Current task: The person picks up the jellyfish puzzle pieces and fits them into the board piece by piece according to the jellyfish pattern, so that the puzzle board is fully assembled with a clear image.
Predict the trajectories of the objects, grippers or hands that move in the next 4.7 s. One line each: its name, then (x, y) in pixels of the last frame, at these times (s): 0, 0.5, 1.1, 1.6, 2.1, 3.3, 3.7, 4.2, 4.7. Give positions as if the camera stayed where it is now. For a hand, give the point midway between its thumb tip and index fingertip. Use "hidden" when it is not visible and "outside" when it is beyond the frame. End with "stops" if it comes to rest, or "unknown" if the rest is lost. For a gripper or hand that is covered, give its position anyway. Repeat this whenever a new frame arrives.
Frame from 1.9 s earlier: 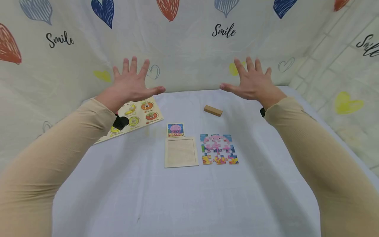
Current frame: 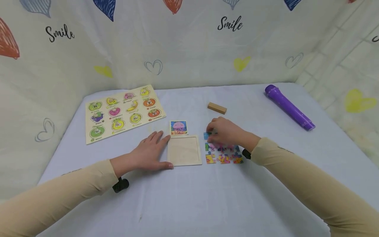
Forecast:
blue and pink top-left corner puzzle piece: (207, 136) (205, 135) (182, 143) (175, 142) stops
pink jellyfish head puzzle piece: (219, 137) (219, 137) (219, 137) (219, 137) (219, 137) (219, 137) (218, 137) (216, 135) (192, 138)
right hand: (212, 138) (210, 134) (187, 140) (181, 140) (183, 144) (225, 131) (225, 136) (223, 133) (199, 135)

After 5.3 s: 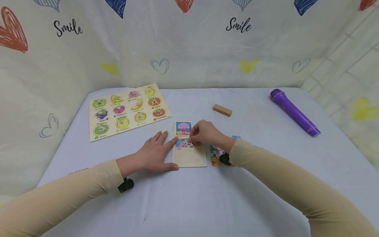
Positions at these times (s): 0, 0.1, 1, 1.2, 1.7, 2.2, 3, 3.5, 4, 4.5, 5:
blue and pink top-right corner puzzle piece: (237, 138) (237, 138) (237, 138) (237, 138) (237, 138) (237, 139) (227, 136) (203, 142) (198, 143) stops
right hand: (194, 141) (194, 141) (194, 142) (195, 141) (221, 131) (243, 137) (233, 135) (210, 139) (205, 142) stops

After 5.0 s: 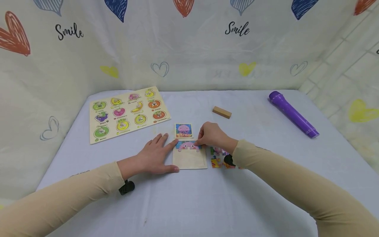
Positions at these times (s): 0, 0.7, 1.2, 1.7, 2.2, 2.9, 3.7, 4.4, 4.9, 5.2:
green and pink left-edge puzzle piece: (215, 151) (215, 151) (215, 151) (215, 151) (214, 150) (193, 147) (180, 153) stops
right hand: (202, 144) (202, 144) (219, 140) (221, 152) (221, 149) (200, 145) (187, 151) stops

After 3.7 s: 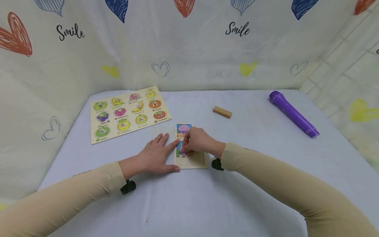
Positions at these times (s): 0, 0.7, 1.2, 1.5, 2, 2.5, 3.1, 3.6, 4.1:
pink tentacles center puzzle piece: (227, 153) (227, 153) (227, 153) (227, 153) (227, 153) (227, 150) (225, 148) (204, 150) (191, 153)
right hand: (187, 151) (187, 150) (187, 150) (189, 149) (219, 141) (230, 149) (230, 147) (210, 147) (196, 151)

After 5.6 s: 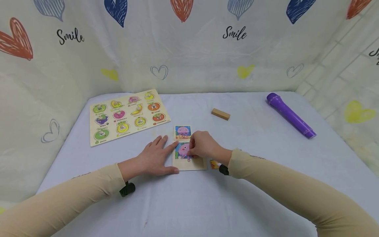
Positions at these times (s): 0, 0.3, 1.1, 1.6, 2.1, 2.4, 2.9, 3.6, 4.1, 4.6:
pink and blue-green right-edge puzzle piece: (237, 155) (237, 155) (237, 155) (237, 153) (230, 150) (213, 146) (200, 153) (197, 155) stops
right hand: (193, 154) (195, 153) (238, 146) (244, 153) (237, 148) (221, 144) (206, 150) (205, 152) stops

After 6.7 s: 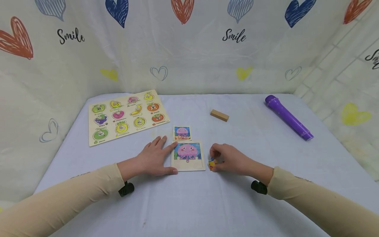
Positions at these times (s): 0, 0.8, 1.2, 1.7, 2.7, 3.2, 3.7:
yellow-orange bottom-left corner puzzle piece: (213, 164) (190, 162) (180, 164) stops
right hand: (218, 165) (196, 159) (186, 161) (185, 162) (184, 160) (190, 155) (225, 152)

